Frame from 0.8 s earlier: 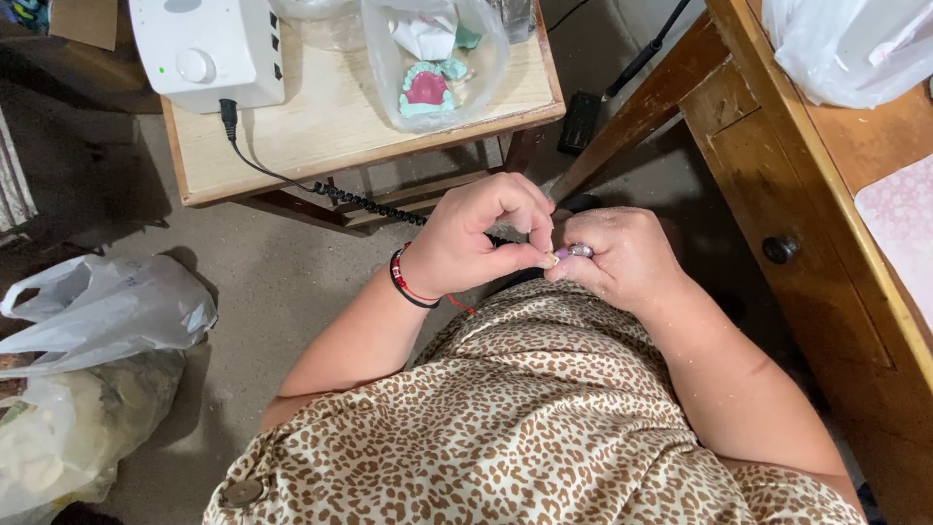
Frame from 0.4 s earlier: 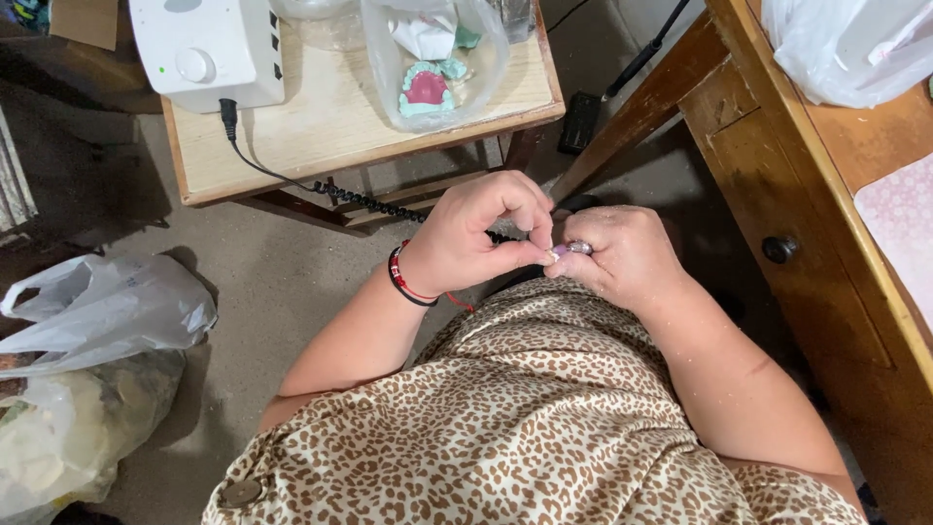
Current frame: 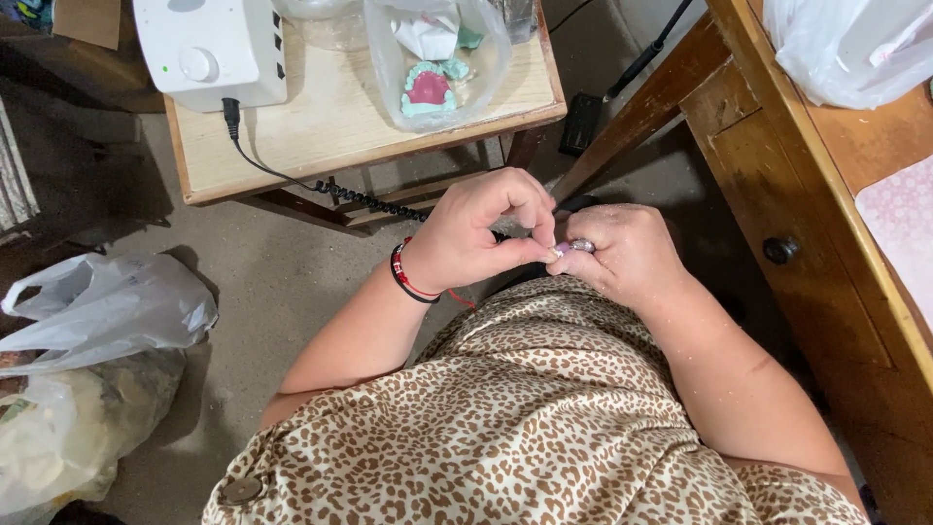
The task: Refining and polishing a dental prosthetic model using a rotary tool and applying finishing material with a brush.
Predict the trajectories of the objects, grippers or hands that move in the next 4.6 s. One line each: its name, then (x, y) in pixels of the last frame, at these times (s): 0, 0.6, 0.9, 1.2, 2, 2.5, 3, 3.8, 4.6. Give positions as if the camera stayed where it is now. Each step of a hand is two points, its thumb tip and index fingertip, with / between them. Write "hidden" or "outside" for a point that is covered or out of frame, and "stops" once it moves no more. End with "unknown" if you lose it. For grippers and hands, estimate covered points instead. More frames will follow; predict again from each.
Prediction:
right hand: (541, 264)/(577, 254) (541, 256)/(580, 254) (540, 254)/(577, 251) (539, 253)/(576, 249) (544, 248)/(585, 248) (545, 254)/(583, 244) (551, 246)/(585, 247) stops

